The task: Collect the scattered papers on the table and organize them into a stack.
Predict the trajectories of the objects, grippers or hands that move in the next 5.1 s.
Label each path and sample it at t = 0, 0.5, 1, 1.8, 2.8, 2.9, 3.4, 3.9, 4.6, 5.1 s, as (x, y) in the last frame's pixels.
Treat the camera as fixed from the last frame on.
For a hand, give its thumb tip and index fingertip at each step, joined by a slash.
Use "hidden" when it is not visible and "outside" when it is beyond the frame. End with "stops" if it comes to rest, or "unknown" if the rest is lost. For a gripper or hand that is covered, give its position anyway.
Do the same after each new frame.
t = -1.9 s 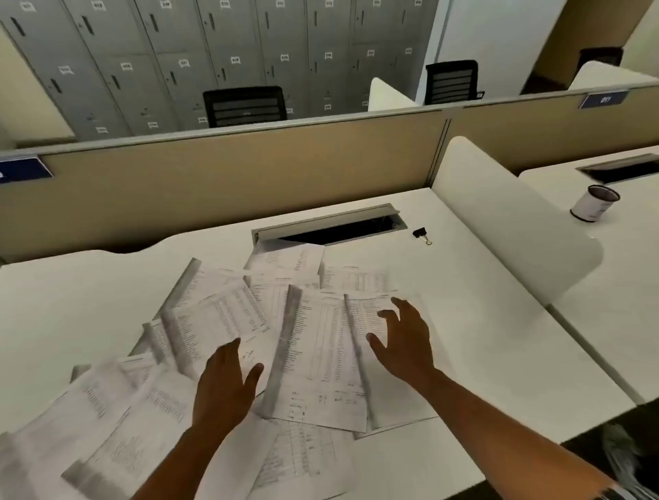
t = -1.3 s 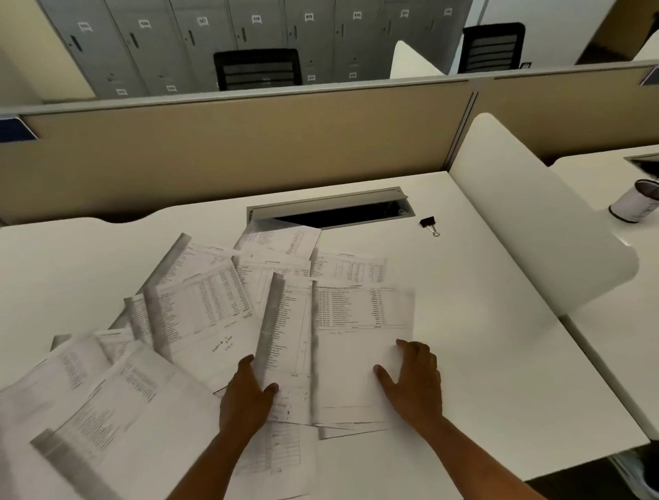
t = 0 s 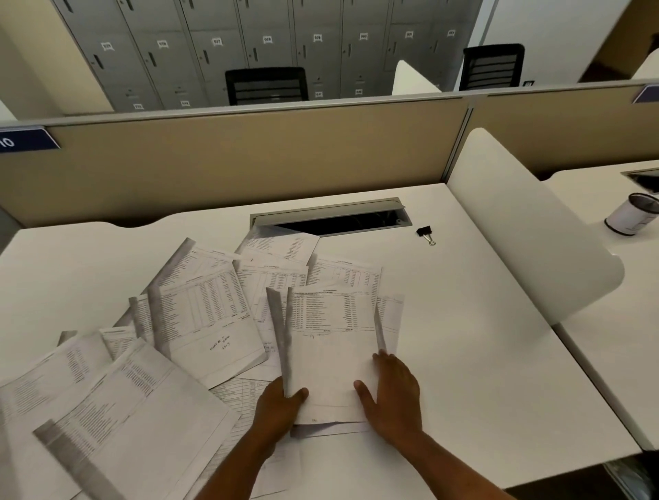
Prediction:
stack of printed papers: (329, 356) (334, 348) (333, 356) (336, 304) (297, 321) (296, 328) (263, 334) (243, 398) (220, 405) (184, 421)
printed sheets with blank grid: hidden hidden hidden (336, 402) (336, 402) (336, 402) (336, 402) (325, 372) (296, 348) (121, 418)
left hand: (304, 388)/(297, 380) (300, 385)/(290, 367) (299, 390)/(286, 372) (297, 304)/(297, 298) (260, 314)/(247, 298) (265, 325)/(252, 312) (238, 343)/(228, 349) (205, 396)/(200, 394) (190, 391)/(186, 381) (187, 380)/(196, 376)
right hand: (359, 380)/(378, 353) (362, 342)/(375, 340) (356, 357)/(358, 340) (373, 319)/(377, 305) (330, 306)/(339, 289) (325, 317)/(337, 294) (346, 335)/(367, 319) (353, 359)/(395, 344) (368, 342)/(381, 339) (273, 378)/(285, 372)

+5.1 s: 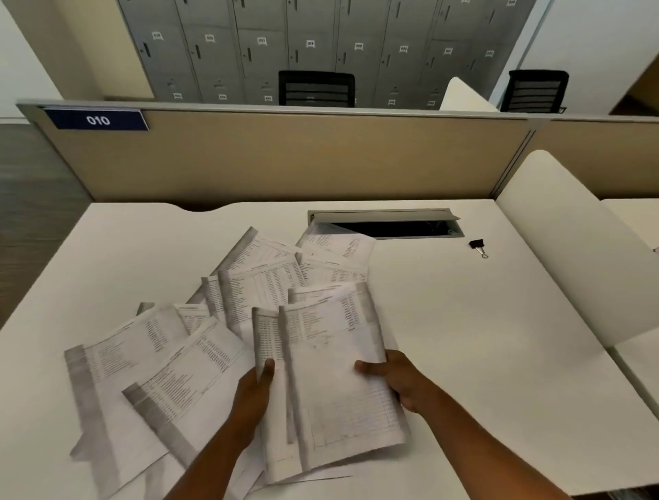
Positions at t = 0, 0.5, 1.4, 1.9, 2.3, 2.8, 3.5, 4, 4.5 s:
stack of printed papers: (276, 397) (326, 382) (291, 396) (291, 399) (290, 399) (290, 396) (298, 394) (282, 393) (295, 391)
printed sheets with blank grid: (340, 373) (312, 372) hidden hidden hidden hidden hidden hidden hidden
printed sheets with handwritten notes: (332, 273) (332, 273) (338, 303) (336, 302) (346, 308) (391, 324) (372, 327) (365, 293) (367, 290)
left hand: (271, 360)/(276, 358) (281, 387)/(276, 369) (255, 391)/(244, 374) (254, 398)/(241, 382) (254, 398)/(242, 384) (253, 395)/(245, 378) (263, 387)/(257, 373) (263, 383)/(260, 374) (263, 392)/(254, 377)
right hand: (354, 367)/(356, 363) (369, 363)/(373, 358) (353, 338)/(391, 331) (330, 343)/(346, 332) (362, 338)/(362, 332) (420, 329)/(421, 311) (391, 320)/(385, 304) (383, 285)/(374, 270) (380, 281)/(371, 269)

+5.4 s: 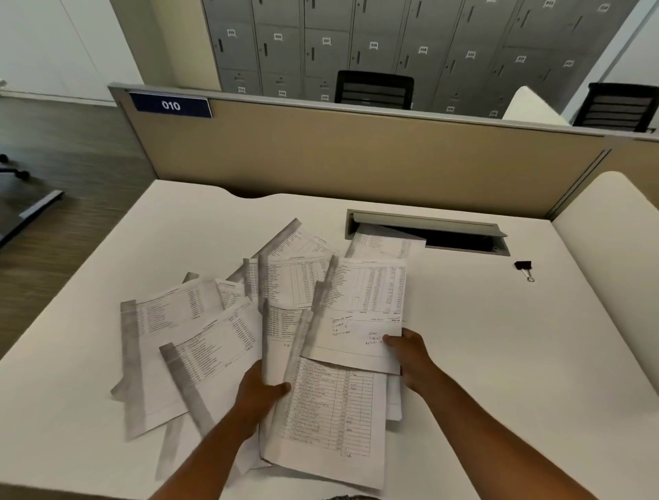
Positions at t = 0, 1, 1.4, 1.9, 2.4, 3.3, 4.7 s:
stack of printed papers: (282, 356) (312, 375) (291, 392) (324, 373) (334, 342) (350, 336) (364, 331)
printed sheets with handwritten notes: (352, 335) (411, 271) (363, 318) (325, 360) hidden hidden hidden
left hand: (296, 387)/(281, 364) (274, 374)/(275, 361) (269, 351)/(279, 356) (295, 364)/(284, 357) (292, 326)/(301, 307) (287, 335)/(273, 311) (300, 331)/(291, 316)
right hand: (383, 340)/(382, 328) (434, 297)/(429, 286) (396, 337)/(392, 325) (365, 391)/(357, 351) (382, 309)/(421, 267) (412, 335)/(415, 315) (418, 333)/(430, 315)

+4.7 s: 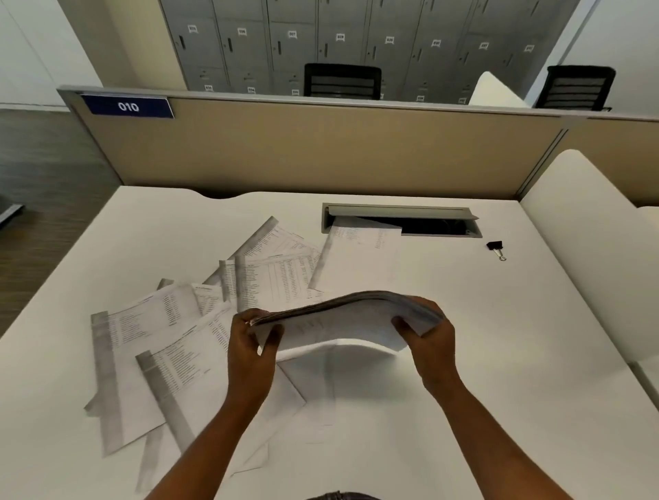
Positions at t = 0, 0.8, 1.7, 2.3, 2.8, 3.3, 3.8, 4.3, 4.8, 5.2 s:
stack of printed papers: (342, 323) (333, 318) (337, 325) (349, 304) (364, 312) (377, 313) (373, 321) (381, 297) (376, 314) (370, 310)
left hand: (278, 328)/(267, 314) (290, 330)/(271, 312) (297, 300)/(293, 279) (302, 306)/(298, 291) (322, 322)/(325, 303) (337, 325)/(332, 308) (343, 305)/(349, 290) (317, 314)/(317, 299) (326, 346)/(309, 331) (324, 348)/(310, 330)
right hand: (395, 320)/(405, 301) (379, 323)/(385, 304) (371, 309)/(364, 306) (382, 309)/(394, 291) (395, 315)/(397, 305) (397, 330)/(404, 318) (430, 305)/(412, 300) (425, 309)/(430, 300) (424, 328)/(437, 291) (424, 319)/(422, 285)

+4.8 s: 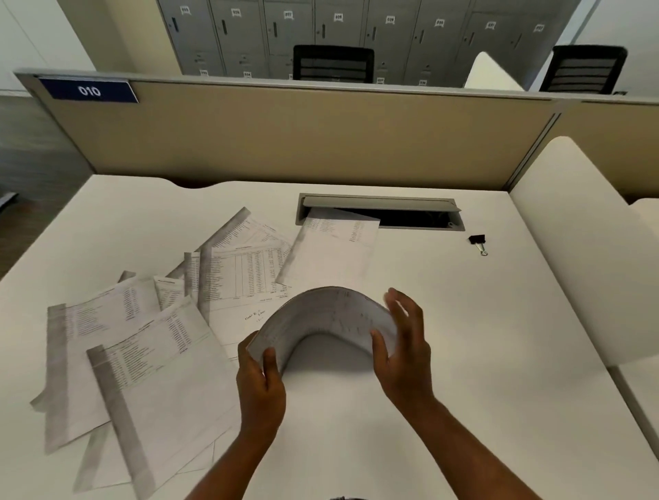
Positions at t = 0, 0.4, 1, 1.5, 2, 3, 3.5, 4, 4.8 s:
stack of printed papers: (325, 314) (319, 310) (327, 309) (332, 320) (323, 324) (337, 309) (332, 309) (327, 334) (241, 356)
left hand: (270, 347)/(257, 330) (269, 349)/(257, 329) (267, 343)/(255, 328) (265, 340)/(258, 327) (275, 302)/(243, 275) (290, 314)/(284, 294) (293, 320)/(283, 302) (285, 328)/(281, 320) (194, 369)/(197, 356)
right hand: (376, 329)/(387, 291) (377, 320)/(373, 284) (370, 325)/(381, 304) (382, 333)/(401, 309) (368, 307)/(368, 305) (369, 315)/(386, 290) (374, 296)/(378, 259) (362, 347)/(363, 335) (312, 317)/(321, 291)

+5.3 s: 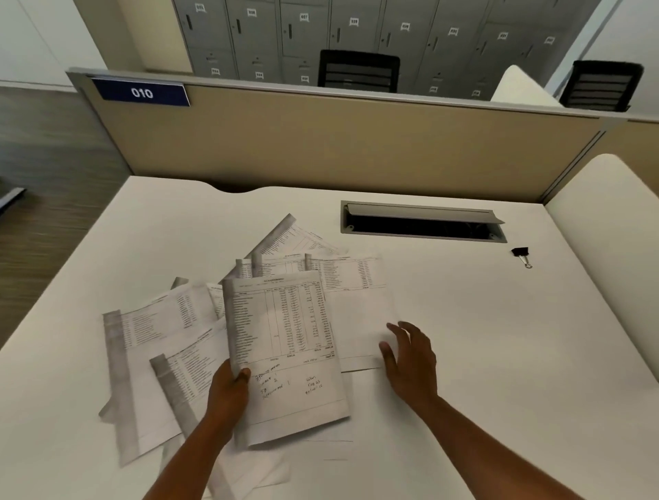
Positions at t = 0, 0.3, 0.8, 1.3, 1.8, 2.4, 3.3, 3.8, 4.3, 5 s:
stack of printed papers: (287, 356) (295, 349) (299, 336) (310, 334) (314, 335) (327, 354) (363, 300) (373, 310) (359, 309) (356, 339)
mostly blank printed sheet: (355, 311) (346, 301) hidden hidden hidden hidden hidden hidden hidden hidden
left hand: (244, 369)/(244, 358) (254, 359)/(249, 346) (259, 343)/(254, 338) (277, 323)/(274, 318) (282, 329)/(272, 312) (291, 344)/(280, 332) (312, 307)/(300, 286) (326, 313)/(318, 296) (320, 324)/(307, 305) (243, 371)/(196, 364)
right hand: (385, 343)/(390, 326) (359, 355)/(366, 333) (346, 352)/(357, 319) (345, 352)/(357, 318) (353, 346)/(372, 321) (355, 347)/(358, 339) (395, 311)/(414, 293) (384, 314)/(413, 289) (382, 329)/(389, 316) (381, 344)/(385, 326)

